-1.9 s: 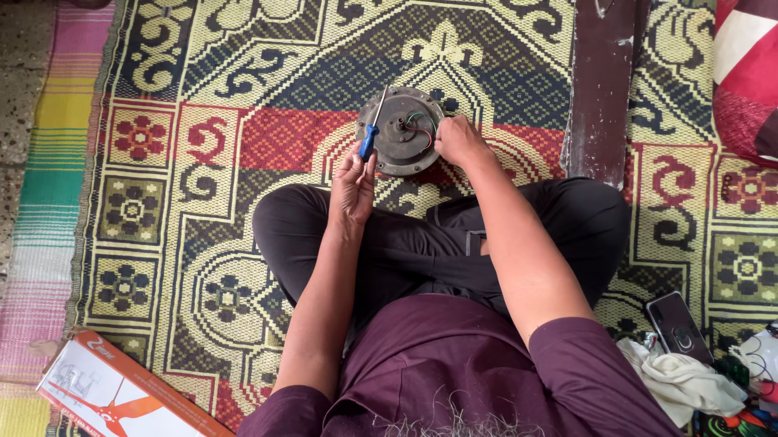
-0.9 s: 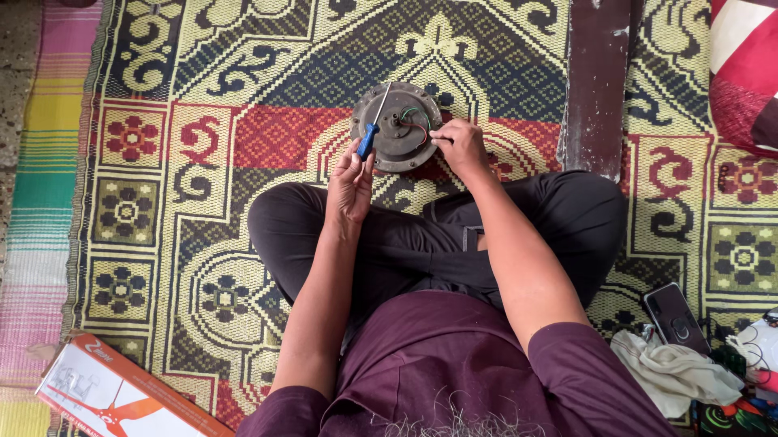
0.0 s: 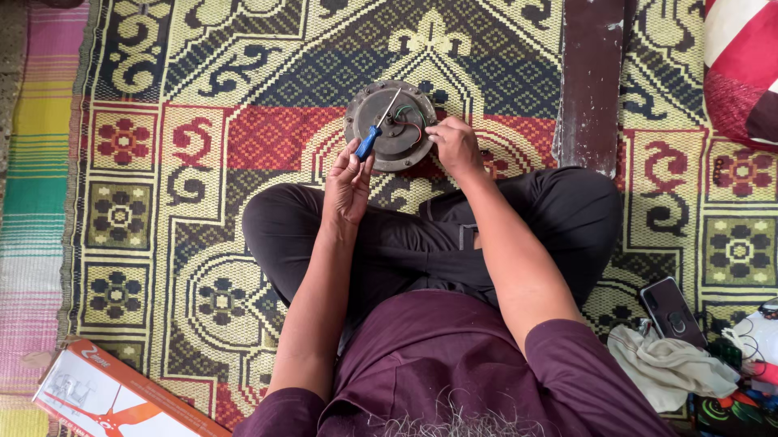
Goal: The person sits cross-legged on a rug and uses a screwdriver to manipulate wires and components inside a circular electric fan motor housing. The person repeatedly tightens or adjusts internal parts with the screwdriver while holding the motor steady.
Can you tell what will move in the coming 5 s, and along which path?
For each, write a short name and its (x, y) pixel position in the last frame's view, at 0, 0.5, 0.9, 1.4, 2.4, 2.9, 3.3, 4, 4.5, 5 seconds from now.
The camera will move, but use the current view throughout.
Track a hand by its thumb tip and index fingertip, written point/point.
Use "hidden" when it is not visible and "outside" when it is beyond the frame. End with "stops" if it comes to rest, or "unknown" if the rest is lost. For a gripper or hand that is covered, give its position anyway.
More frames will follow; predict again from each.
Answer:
blue-handled screwdriver: (373, 132) (376, 136) (379, 140) (381, 140) (383, 141) (389, 142) (389, 143) (393, 138) (408, 138) (423, 133)
left hand: (353, 155)/(356, 141) (356, 157)/(359, 141) (357, 157)/(361, 143) (358, 158)/(360, 144) (358, 160)/(360, 145) (362, 158)/(363, 143) (363, 159)/(364, 144) (369, 157)/(367, 143) (388, 144)/(382, 127) (420, 140)/(409, 114)
right hand: (431, 134)/(429, 129) (426, 135)/(425, 133) (432, 133)/(425, 136) (426, 139)/(427, 133) (450, 136)/(452, 132) (481, 166)/(478, 160) (489, 172)/(488, 168) (486, 162)/(486, 167) (486, 162)/(484, 166) (432, 140)/(428, 125)

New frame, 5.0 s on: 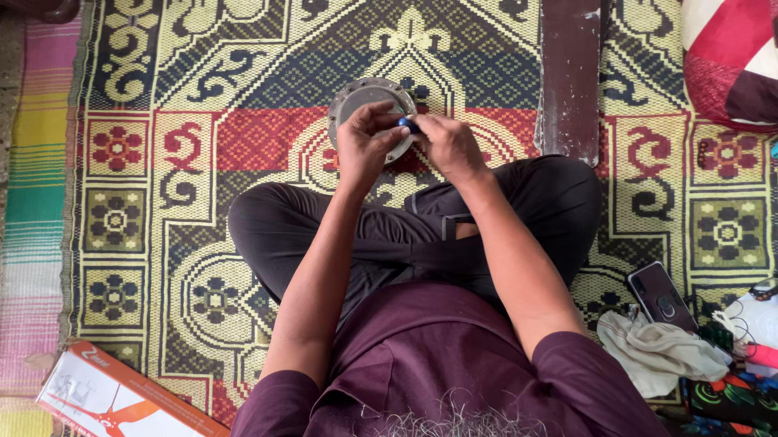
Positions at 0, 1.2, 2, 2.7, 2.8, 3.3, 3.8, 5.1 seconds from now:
blue-handled screwdriver: (405, 123) (436, 102) (416, 102) (408, 105) (405, 102) (416, 97) stops
left hand: (402, 130)/(390, 105) (370, 140)/(355, 154) (367, 138)/(347, 147) (352, 131)/(313, 134) (345, 112)/(324, 99) (411, 100)/(421, 83) (414, 101)/(418, 87) (410, 105)/(423, 93)
right hand: (414, 130)/(409, 115) (426, 105)/(442, 92) (408, 111)/(419, 92) (399, 113)/(403, 91) (398, 112)/(407, 88) (409, 111)/(418, 100) (408, 105)/(417, 104) (408, 98)/(414, 104)

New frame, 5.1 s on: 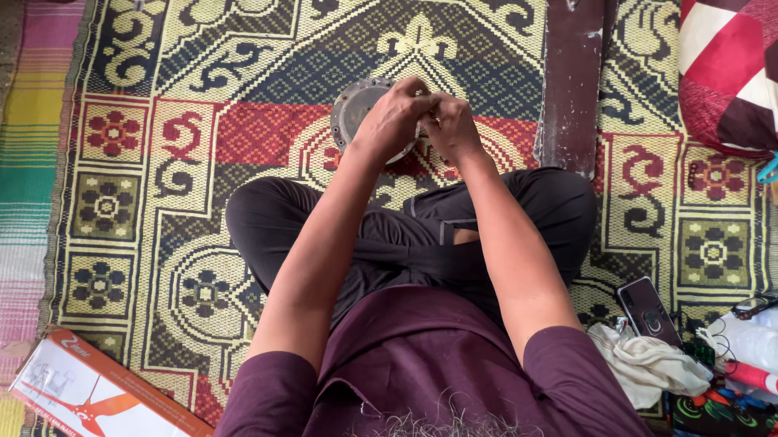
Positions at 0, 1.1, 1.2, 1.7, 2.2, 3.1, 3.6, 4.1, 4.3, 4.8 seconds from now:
left hand: (421, 112)/(434, 101) (425, 107)/(417, 103) (421, 108)/(426, 94) (427, 108)/(416, 106) (414, 118)/(430, 95) (427, 107)/(426, 102) (417, 108)/(431, 94) (416, 109)/(433, 93) (413, 106)/(422, 99) (417, 115)/(431, 99)

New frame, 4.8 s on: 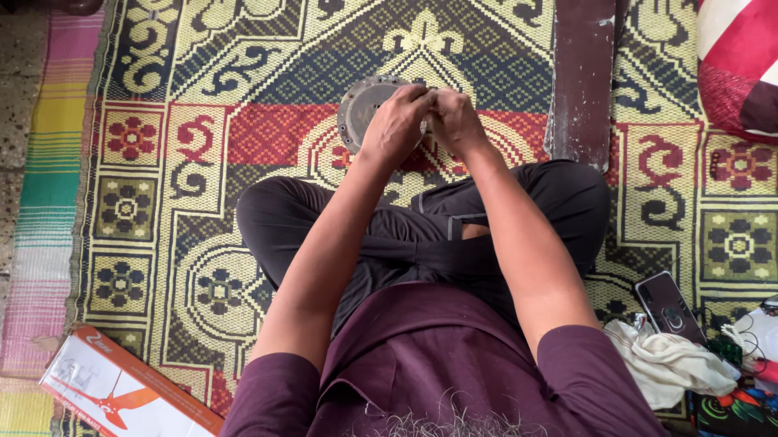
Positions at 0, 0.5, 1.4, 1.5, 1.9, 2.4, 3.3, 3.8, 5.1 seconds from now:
blue-handled screwdriver: (421, 109) (415, 112) (353, 143) (352, 141) (353, 142) (345, 137) (347, 141) (350, 144) (345, 137)
left hand: (419, 113)/(432, 96) (406, 100)/(411, 85) (334, 144)/(340, 136) stops
right hand: (429, 101)/(426, 107) (440, 118)/(437, 99) (430, 128)/(434, 126) (433, 129)/(432, 127) (426, 128)/(434, 128) (433, 131)/(432, 130) (432, 130)/(432, 130) (422, 128)/(431, 129) (460, 152)/(459, 150)

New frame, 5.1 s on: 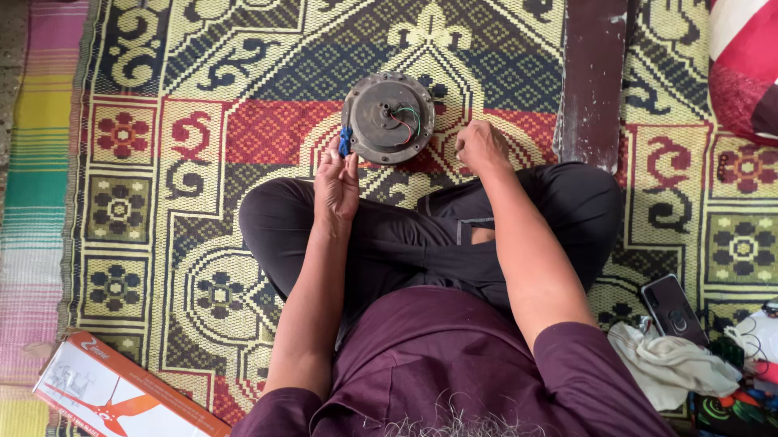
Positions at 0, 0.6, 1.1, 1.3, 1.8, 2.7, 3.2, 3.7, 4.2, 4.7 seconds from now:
blue-handled screwdriver: (345, 136) (333, 142) (351, 153) (339, 152) (338, 113) (384, 148) (387, 130) (430, 108) (434, 123) (431, 129)
left hand: (333, 149)/(339, 136) (351, 142)/(348, 126) (393, 143)/(375, 149) (378, 145)/(360, 152) (366, 139)/(350, 135) (393, 166)/(386, 162) (406, 164)/(401, 147) (429, 116)/(432, 90) (439, 113)/(445, 97) (432, 120)/(441, 104)
right hand: (461, 149)/(460, 147) (439, 120)/(449, 121) (425, 143)/(428, 147) (410, 155)/(408, 159) (434, 126)/(452, 121) (438, 141)/(457, 133) (417, 166)/(399, 136) (424, 127)/(434, 116) (426, 133)/(439, 117) (426, 137)/(432, 123)

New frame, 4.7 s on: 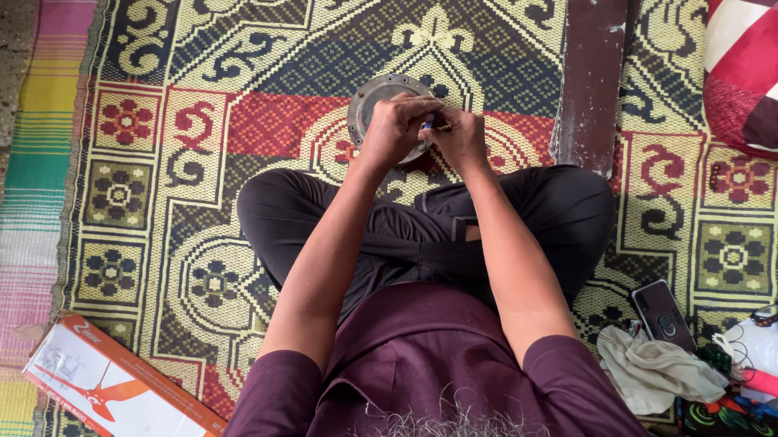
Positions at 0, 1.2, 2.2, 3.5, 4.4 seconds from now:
left hand: (428, 115)/(438, 100) (429, 115)/(431, 97) (429, 115)/(428, 99) (430, 116)/(427, 106) (441, 122)/(430, 116)
right hand: (421, 131)/(428, 118) (422, 123)/(426, 115) (420, 126)/(423, 113) (419, 125)/(419, 122) (435, 118)/(435, 120)

